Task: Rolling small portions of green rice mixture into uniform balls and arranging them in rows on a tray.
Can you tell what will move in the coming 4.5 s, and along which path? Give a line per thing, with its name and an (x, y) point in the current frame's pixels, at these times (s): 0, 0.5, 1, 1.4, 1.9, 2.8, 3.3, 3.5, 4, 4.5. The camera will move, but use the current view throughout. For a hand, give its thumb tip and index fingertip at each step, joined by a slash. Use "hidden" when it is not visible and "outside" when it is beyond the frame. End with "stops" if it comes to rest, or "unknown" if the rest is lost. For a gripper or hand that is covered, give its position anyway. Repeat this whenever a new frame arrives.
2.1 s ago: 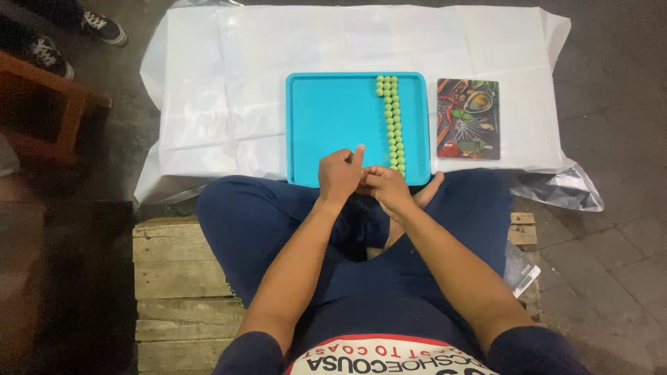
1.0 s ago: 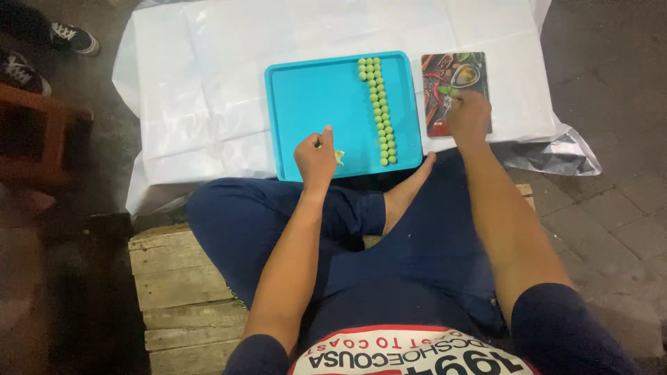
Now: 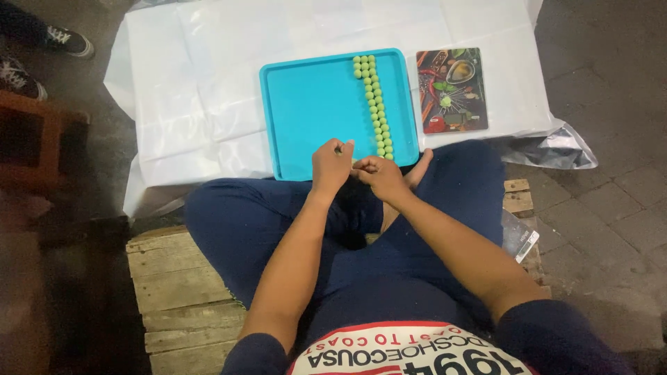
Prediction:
large lump of green rice mixture: (340, 153) (343, 154) (344, 155) (349, 158) (308, 144) (302, 151) (299, 156) stops
small portion of green rice mixture: (445, 101) (445, 101) (445, 101) (445, 101) (446, 99) (385, 148) (372, 160) (370, 160) (347, 147) (364, 160)
left hand: (347, 144)/(342, 160) (348, 144)/(344, 159) (348, 143)/(344, 159) (341, 138)/(338, 154) (319, 147)/(305, 136) (315, 143)/(301, 131) (372, 160)/(369, 147) (366, 160)/(367, 148) (349, 147)/(347, 145) (373, 155)/(371, 160)
right hand: (353, 171)/(354, 166) (358, 171)/(355, 171) (355, 170)/(353, 169) (355, 162)/(358, 163) (440, 105)/(450, 106) (388, 148)/(392, 154) (386, 151)/(391, 139) (386, 152)/(383, 139) (382, 154)/(371, 145) (359, 170)/(360, 144)

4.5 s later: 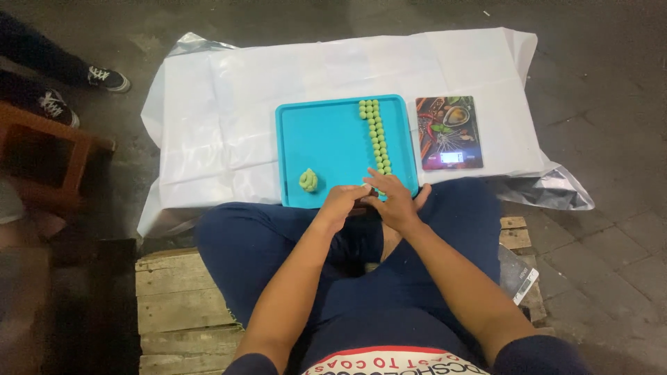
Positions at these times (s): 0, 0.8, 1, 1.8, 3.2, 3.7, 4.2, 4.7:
left hand: (376, 184)/(375, 190) (370, 181)/(376, 194) (369, 184)/(373, 192) (376, 185)/(374, 197) (370, 180)/(371, 189) (376, 179)/(375, 193) (376, 184)/(381, 196) (361, 184)/(367, 192)
right hand: (363, 199)/(364, 176) (369, 191)/(363, 179) (364, 196)/(359, 172) (371, 191)/(361, 182) (363, 196)/(362, 180) (364, 194)/(364, 178) (372, 188)/(368, 187) (363, 195)/(362, 167)

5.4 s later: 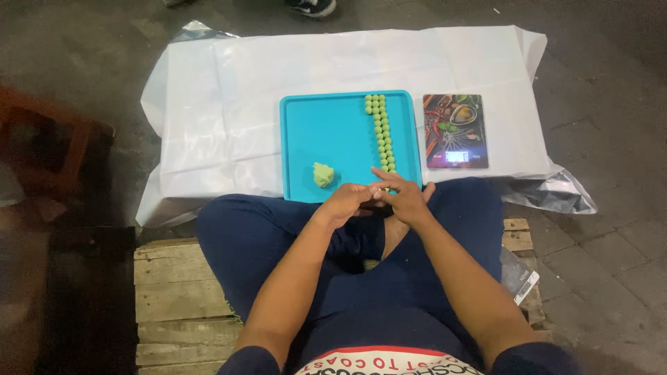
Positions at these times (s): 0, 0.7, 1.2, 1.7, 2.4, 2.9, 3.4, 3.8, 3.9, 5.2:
left hand: (380, 186)/(384, 197) (382, 186)/(386, 188) (371, 181)/(377, 189) (382, 177)/(383, 186) (370, 179)/(371, 192) (378, 179)/(380, 188) (377, 181)/(380, 186) (374, 184)/(374, 197) (373, 183)/(375, 196) (369, 183)/(372, 191)
right hand: (371, 195)/(370, 184) (377, 184)/(370, 179) (364, 195)/(369, 167) (377, 188)/(378, 180) (361, 201)/(365, 172) (371, 193)/(373, 179) (372, 188)/(369, 176) stops

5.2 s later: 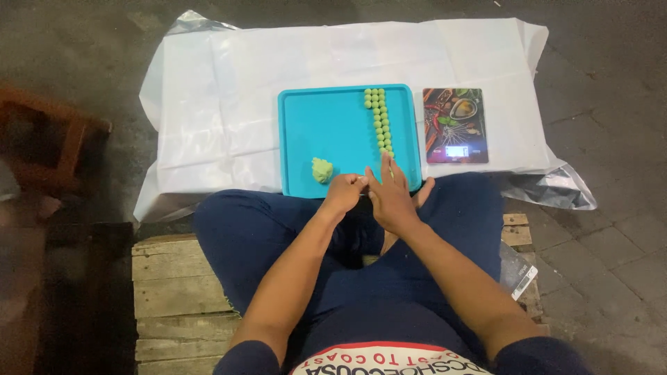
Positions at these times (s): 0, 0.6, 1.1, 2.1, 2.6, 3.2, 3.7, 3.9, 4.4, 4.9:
small portion of green rice mixture: (365, 181) (372, 186) (378, 183) (373, 185) (374, 182) (371, 183) (377, 184) (375, 183) (371, 187) (378, 186)
left hand: (369, 178)/(372, 185) (376, 178)/(380, 188) (382, 174)/(383, 184) (374, 177)/(376, 188) (377, 177)/(374, 195) (371, 182)/(372, 192) (378, 179)/(375, 191) (376, 179)/(376, 186) (374, 184)/(376, 195) (377, 180)/(378, 194)
right hand: (371, 191)/(369, 167) (366, 189)/(369, 169) (376, 182)/(371, 177) (372, 194)/(368, 175) (382, 176)/(379, 170) (370, 193)/(371, 165) (372, 191)/(373, 173) (370, 193)/(370, 173) (371, 197)/(367, 173) (372, 189)/(371, 175)

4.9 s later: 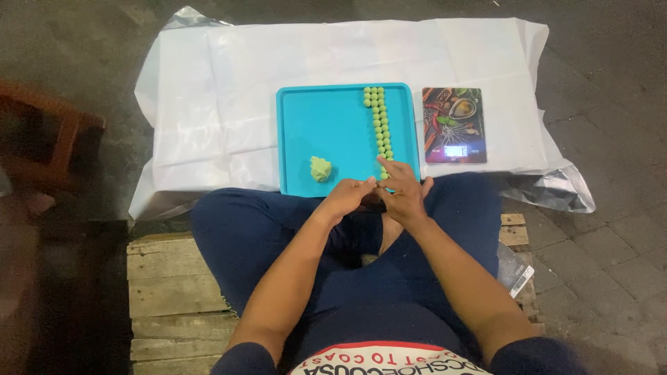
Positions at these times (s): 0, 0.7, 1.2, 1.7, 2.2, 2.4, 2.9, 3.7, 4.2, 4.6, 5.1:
small portion of green rice mixture: (376, 184) (371, 184) (374, 185) (363, 181) (372, 187) (376, 186) (371, 184) (371, 182) (372, 183) (377, 183) (372, 183)
right hand: (370, 187)/(369, 173) (373, 189)/(370, 174) (369, 184)/(371, 175) (368, 189)/(368, 161) (379, 181)/(385, 167) (377, 180)/(373, 176) (363, 192)/(368, 167) (373, 183)/(370, 169) (367, 186)/(369, 169) (385, 174)/(378, 160) (365, 192)/(368, 167)

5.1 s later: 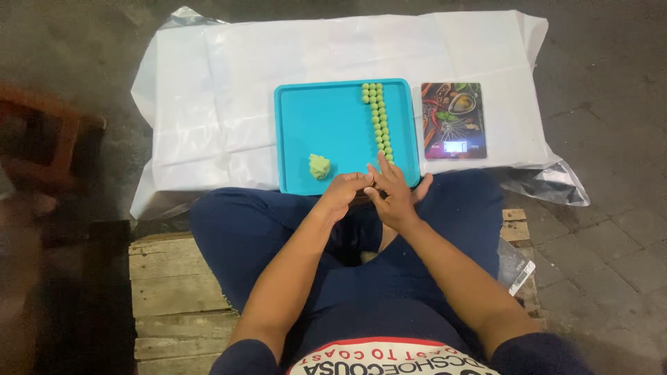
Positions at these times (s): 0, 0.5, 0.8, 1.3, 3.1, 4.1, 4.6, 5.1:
left hand: (374, 172)/(370, 186) (365, 164)/(364, 176) (364, 176)/(361, 186) (359, 177)/(362, 173) (324, 219)/(320, 176) (327, 164)/(372, 163) (333, 163)/(379, 164) (313, 170)/(359, 152)
right hand: (364, 190)/(367, 164) (355, 202)/(372, 167) (354, 216)/(365, 180) (364, 202)/(369, 171) (327, 212)/(334, 168) (332, 245)/(331, 186) (330, 251)/(327, 192) (336, 230)/(335, 178)

